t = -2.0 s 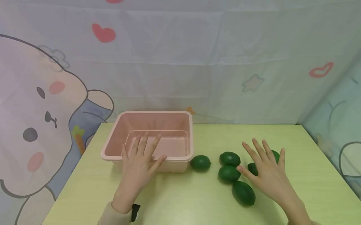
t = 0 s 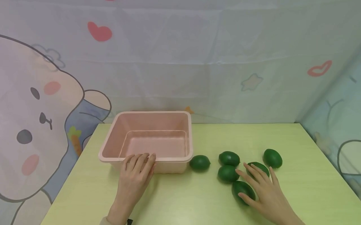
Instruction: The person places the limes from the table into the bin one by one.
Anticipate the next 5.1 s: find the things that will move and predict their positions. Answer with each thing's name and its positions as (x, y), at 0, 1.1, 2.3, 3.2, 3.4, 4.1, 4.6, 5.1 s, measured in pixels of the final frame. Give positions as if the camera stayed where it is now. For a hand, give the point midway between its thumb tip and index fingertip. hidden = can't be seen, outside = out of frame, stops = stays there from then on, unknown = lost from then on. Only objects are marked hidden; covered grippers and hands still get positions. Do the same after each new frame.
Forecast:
green lime: (243, 193) (242, 193) (243, 194) (243, 193) (244, 192) (245, 186) (242, 180) (237, 172)
right hand: (232, 178) (231, 186) (232, 187) (233, 187) (233, 185) (233, 180) (231, 175) (228, 168)

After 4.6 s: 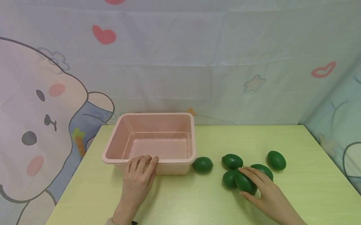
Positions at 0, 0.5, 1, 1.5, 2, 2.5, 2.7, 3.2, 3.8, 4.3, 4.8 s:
green lime: (245, 182) (241, 174) (239, 164) (235, 156) (230, 151) (224, 145) (221, 143) (214, 139) (202, 130) (193, 125) (183, 122)
right hand: (234, 177) (231, 169) (230, 160) (226, 154) (220, 150) (215, 144) (213, 142) (206, 137) (196, 128) (187, 123) (178, 120)

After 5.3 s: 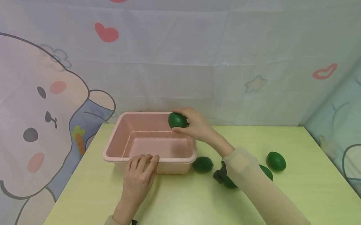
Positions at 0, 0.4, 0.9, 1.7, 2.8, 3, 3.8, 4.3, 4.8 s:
green lime: (178, 121) (173, 123) (170, 128) (167, 134) (157, 152) stops
right hand: (172, 120) (169, 122) (165, 129) (165, 134) (166, 133) (167, 132) (174, 132) (177, 132) (181, 133)

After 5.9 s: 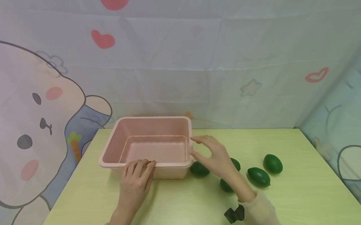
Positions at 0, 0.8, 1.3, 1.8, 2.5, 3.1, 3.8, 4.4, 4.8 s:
green lime: (226, 185) (226, 185) (226, 185) (226, 185) (226, 185) (226, 185) (226, 185) (226, 185) (232, 180)
right hand: (189, 144) (195, 152) (201, 158) (210, 162) (220, 165) (223, 167) (224, 171) (225, 172) (224, 174)

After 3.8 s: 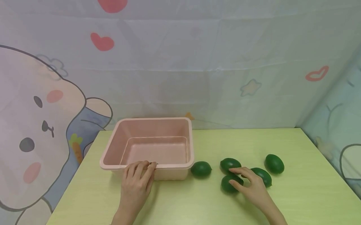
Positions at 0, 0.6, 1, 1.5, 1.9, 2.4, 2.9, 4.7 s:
right hand: (225, 171) (226, 173) (225, 175) (225, 177) (225, 178) (223, 180) (223, 181) (225, 179)

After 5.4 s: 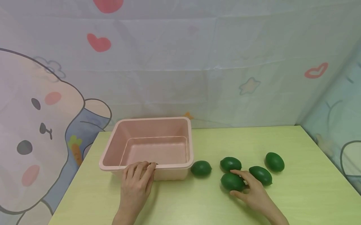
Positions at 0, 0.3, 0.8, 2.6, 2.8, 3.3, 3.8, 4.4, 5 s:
green lime: (232, 182) (232, 180) (231, 177) (224, 164) (224, 164) (222, 161) (218, 159) (216, 152) (210, 146)
right hand: (226, 178) (225, 176) (225, 172) (219, 161) (218, 161) (216, 158) (213, 156) (211, 150) (206, 145)

